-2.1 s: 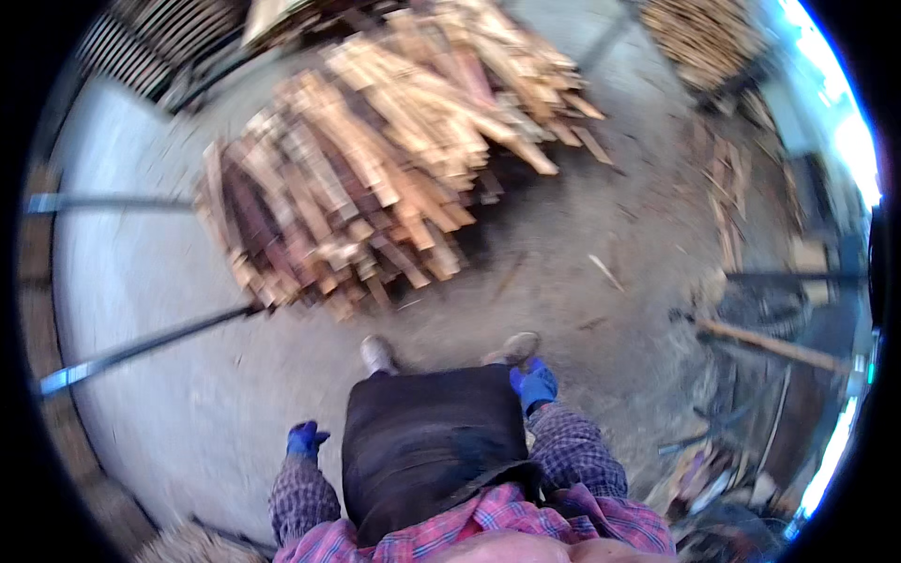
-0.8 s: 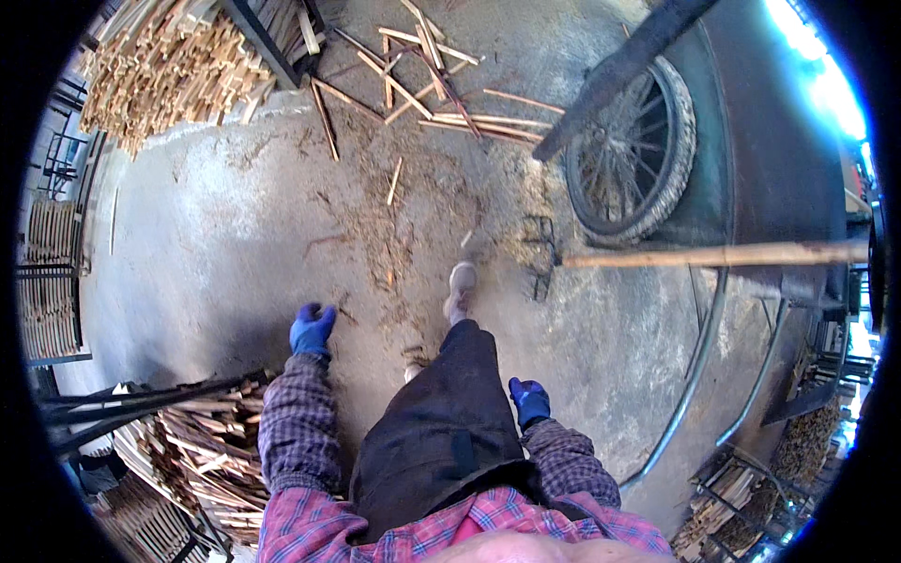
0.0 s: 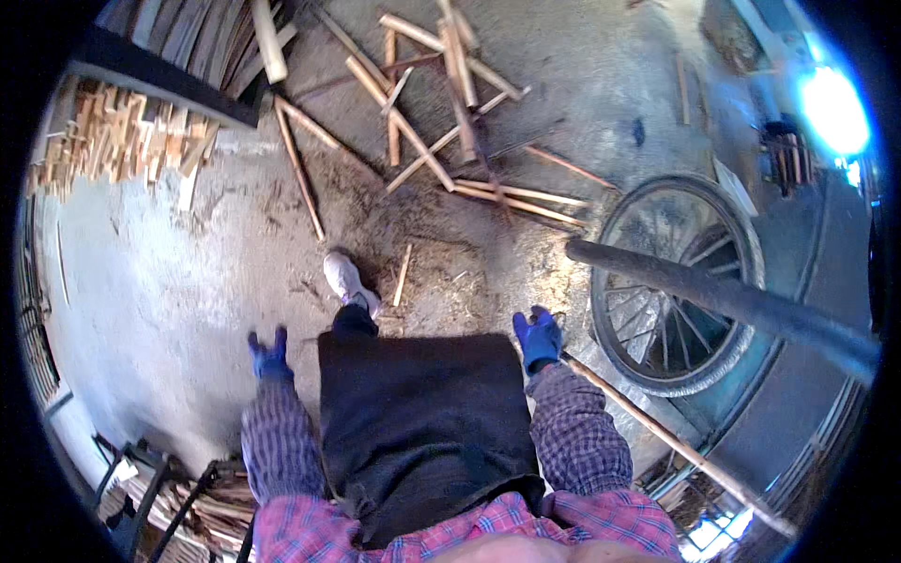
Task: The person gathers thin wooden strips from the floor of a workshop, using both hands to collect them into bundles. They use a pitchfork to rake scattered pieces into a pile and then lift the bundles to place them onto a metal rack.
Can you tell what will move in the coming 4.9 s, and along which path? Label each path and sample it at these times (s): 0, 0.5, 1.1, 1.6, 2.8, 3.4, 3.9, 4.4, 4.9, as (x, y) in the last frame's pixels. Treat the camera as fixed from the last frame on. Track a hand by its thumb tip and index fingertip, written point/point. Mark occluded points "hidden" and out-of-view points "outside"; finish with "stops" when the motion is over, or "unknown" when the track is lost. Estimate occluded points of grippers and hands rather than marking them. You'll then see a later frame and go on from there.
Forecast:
bundle of thin wooden strips: (313, 158) (313, 158) (338, 122) (340, 142) (381, 132) (372, 127) (373, 129) (376, 132) (392, 129)
bark-edged wooden strip: (476, 141) (476, 141) (504, 111) hidden hidden hidden hidden hidden hidden
pair of wide wooden strips: (459, 82) (459, 82) (459, 82) (459, 82) (459, 82) (481, 90) (479, 87) (385, 109) (396, 115)
left hand: (282, 332)/(257, 330) (319, 139)/(290, 151) (363, 124)/(322, 124) (365, 153)/(332, 146) (385, 133)/(390, 129) (381, 131)/(372, 121) (382, 125)/(375, 120) (369, 122)/(366, 122) (372, 123)/(369, 120)
right hand: (518, 317)/(536, 311) (490, 164)/(520, 143) (490, 140)/(496, 132) (379, 56)/(399, 24) (399, 161)/(408, 137) (481, 69)/(491, 72) (472, 115)/(491, 105) (392, 169)/(405, 150) (528, 200)/(533, 172)

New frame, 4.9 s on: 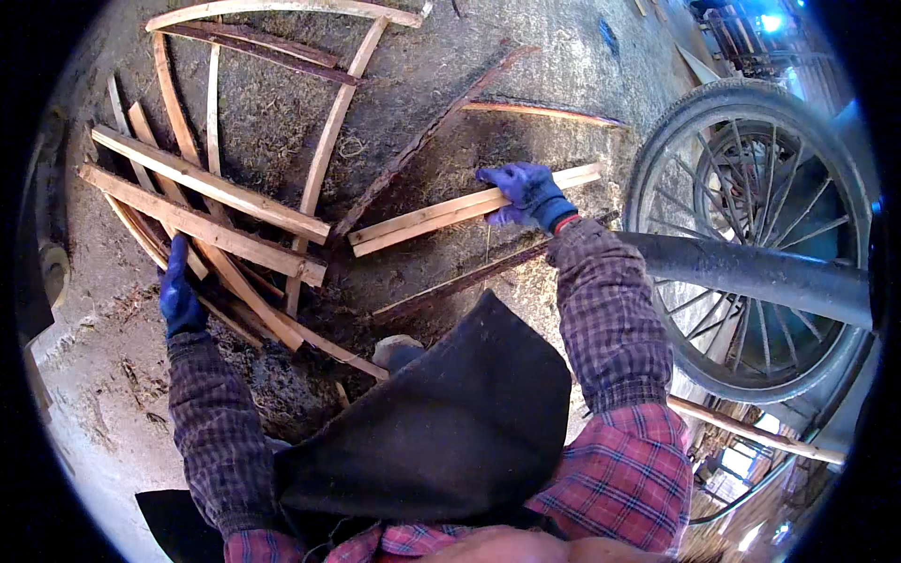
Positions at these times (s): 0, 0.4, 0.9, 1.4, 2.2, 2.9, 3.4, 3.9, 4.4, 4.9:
bundle of thin wooden strips: (211, 232) (190, 245) (184, 249) (190, 244) (202, 235) (199, 240) (196, 243) (197, 230) (179, 230) (198, 235)
pair of wide wooden strips: (207, 204) (191, 217) (193, 212) (196, 207) hidden hidden hidden hidden hidden hidden
pair of narrow pale wooden strips: (476, 207) (443, 143) (466, 123) (219, 66) hidden hidden hidden hidden hidden hidden
rough dark bark strip: (422, 138) (422, 138) (454, 142) (210, 76) hidden hidden hidden hidden hidden hidden
thin orange wooden strip: (546, 111) (546, 111) (546, 111) (546, 111) (541, 121) (288, 1) (207, 59) (232, 43) hidden hidden
pale wooden strip: (282, 6) (282, 6) (282, 6) (282, 6) (282, 6) (206, 36) (164, 62) (199, 66) (128, 167) hidden
long tan wooden strip: (327, 148) (327, 148) (327, 148) (327, 148) (327, 148) (327, 148) (327, 148) (327, 148) (327, 148) (288, 221)
left hand: (175, 247)/(177, 236) (166, 251)/(170, 241) (166, 253)/(167, 242) (170, 251)/(169, 241) (162, 275)/(163, 262) (176, 285)/(166, 272) (176, 289)/(164, 278) (174, 271)/(168, 267) (157, 258)/(166, 242) (169, 260)/(168, 242)
right hand: (487, 225)/(475, 175) (454, 148)/(429, 103) (496, 111)/(479, 87) (241, 119)/(277, 102) (519, 110)/(534, 112) (290, 22)/outside (242, 121)/(246, 49) (248, 82)/(263, 65) (208, 332)/(236, 242) (282, 140)/(315, 99)

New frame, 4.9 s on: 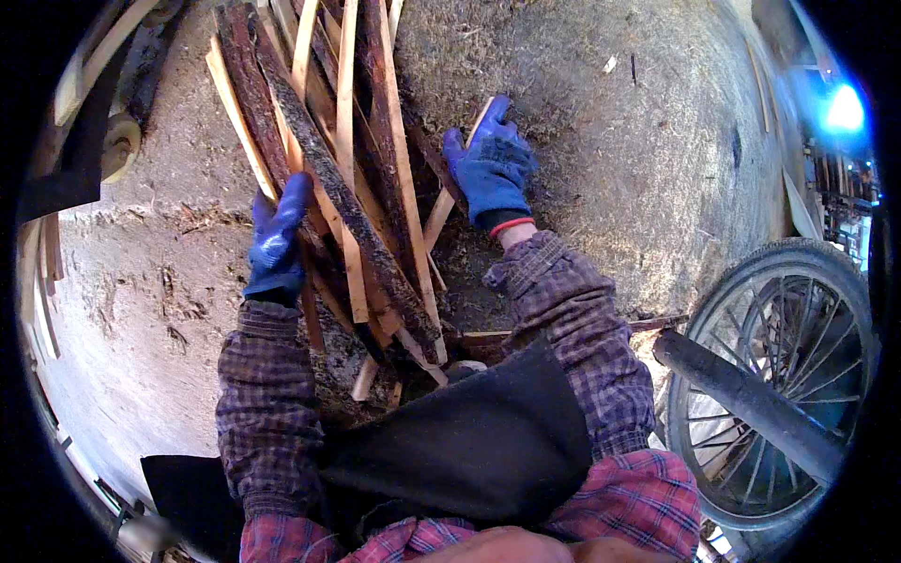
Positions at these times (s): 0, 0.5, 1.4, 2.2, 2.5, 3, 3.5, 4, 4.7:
bundle of thin wooden strips: (338, 183) (340, 188) (331, 182) (321, 140) (334, 131) (339, 167) (356, 192) (314, 227) (346, 240)
long tan wooden strip: (439, 214) (442, 170) (482, 98) outside (432, 62) (416, 104) hidden hidden hidden
short pale wooden strip: (393, 55) (393, 55) (393, 55) (393, 55) (398, 128) (373, 50) hidden hidden hidden
left hand: (296, 194)/(297, 172) (280, 191)/(282, 177) (278, 196)/(284, 189) (286, 191)/(281, 187) (289, 181)/(287, 173) (290, 171)/(296, 152) (298, 177)/(303, 131) (271, 174)/(293, 158) (281, 228)/(306, 209)
right hand: (464, 132)/(511, 109) (461, 55)/(488, 33) outside (484, 21)/outside (481, 215)/(488, 171) (421, 128)/(455, 93) (394, 164)/(410, 133) (311, 205)/(355, 162) (334, 278)/(374, 211)

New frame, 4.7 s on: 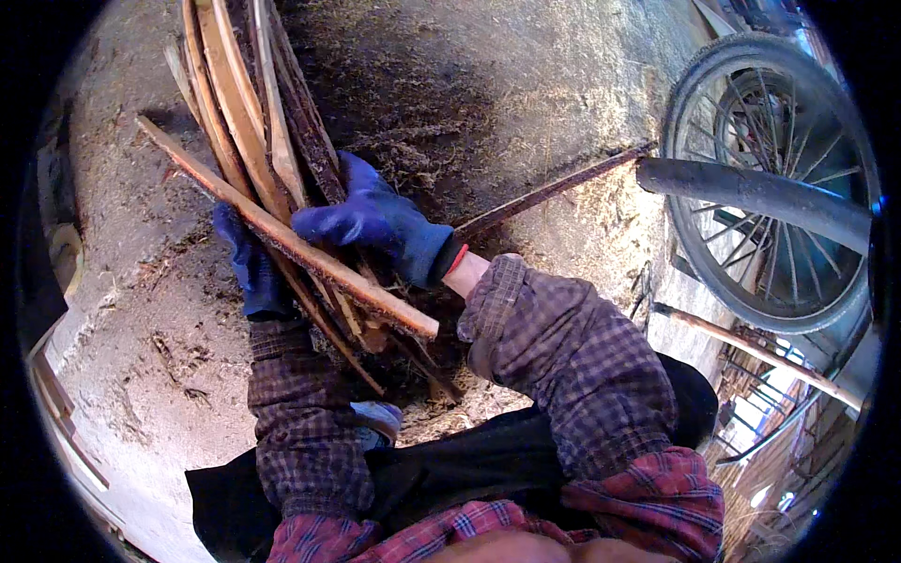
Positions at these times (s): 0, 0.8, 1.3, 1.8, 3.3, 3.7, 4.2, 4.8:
bundle of thin wooden strips: (298, 197) (333, 180) (329, 162) (332, 139) (311, 133) (308, 145) (324, 130) (280, 154)
narrow dark bark strip: (556, 187) (557, 191) (398, 69) hidden hidden hidden hidden hidden
left hand: (237, 221)/(253, 197) (264, 177)/(274, 158) (269, 169)/(283, 156) (295, 182)/(309, 167) (271, 202)/(299, 173) (290, 200)/(304, 184) (287, 186)/(303, 168) (262, 244)/(282, 241)
right hand: (297, 222)/(311, 156) (556, 176)/(583, 184) (368, 130)/(414, 103) (403, 173)/(386, 153) (361, 178)/(380, 141) (343, 182)/(352, 150) (346, 169)/(358, 138) (309, 184)/(343, 144)

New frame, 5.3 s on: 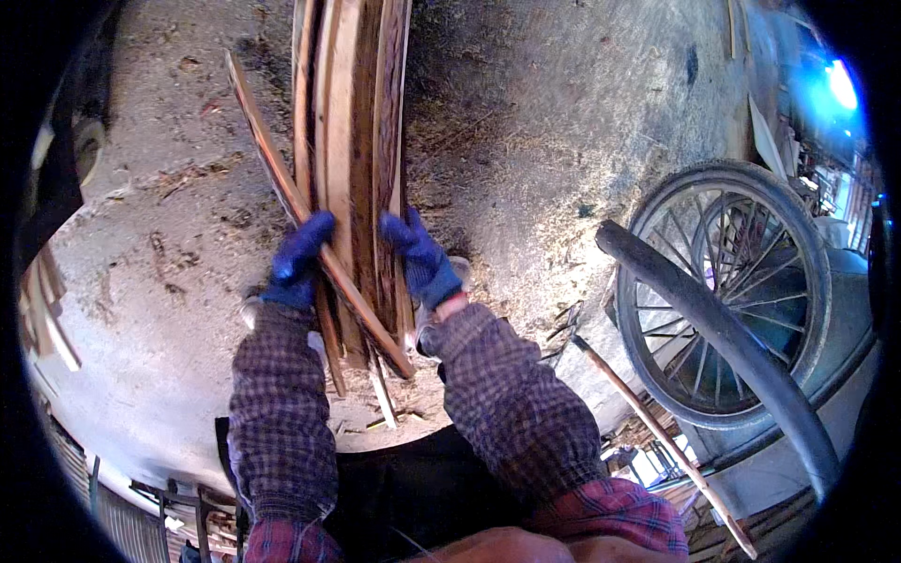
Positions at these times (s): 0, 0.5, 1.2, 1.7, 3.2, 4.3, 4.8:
bundle of thin wooden strips: (352, 176) (300, 331) hidden outside outside (274, 539) (280, 539)
left hand: (318, 227)/(324, 216) (304, 471)/(287, 421) outside outside outside (288, 555)/(291, 556) (294, 557)/(297, 556)
right hand: (381, 223)/(386, 196) (389, 503)/(386, 411) unknown

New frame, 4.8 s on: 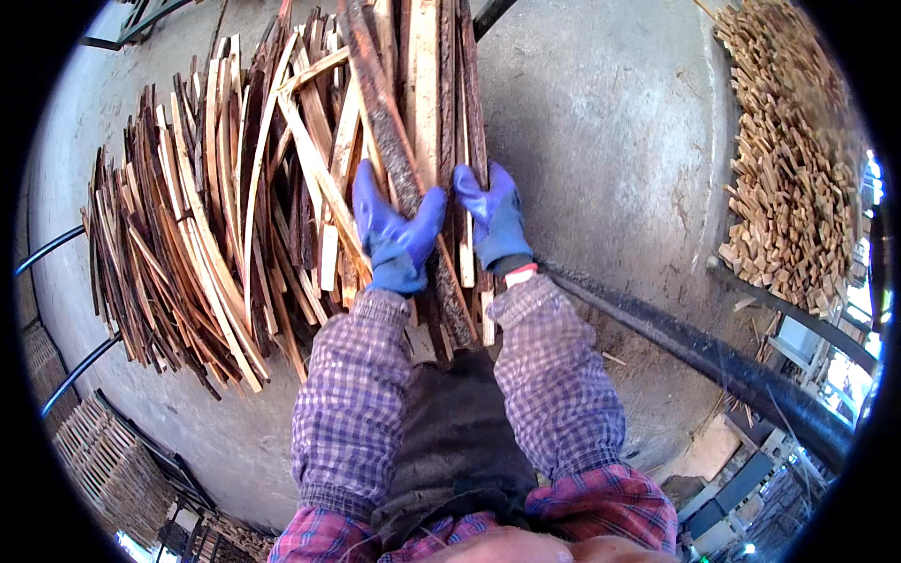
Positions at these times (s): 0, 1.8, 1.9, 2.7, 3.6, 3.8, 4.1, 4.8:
bundle of thin wooden strips: (429, 155) (453, 229) (453, 229) hidden hidden hidden hidden hidden
wooden-handled pitchfork: hidden (551, 547) (551, 547) (551, 547) outside outside outside (661, 466)
left hand: (436, 196)/(364, 167) (284, 371)/(280, 365) (299, 369)/(296, 363) (532, 450)/(540, 438) (614, 464)/(621, 453) (607, 530)/(612, 527) (617, 538)/(623, 537) (741, 559)/outside
right hand: (457, 169)/(469, 159) (434, 510)/(433, 509) (434, 510)/(431, 509) outside outside outside outside (695, 538)/(692, 539)

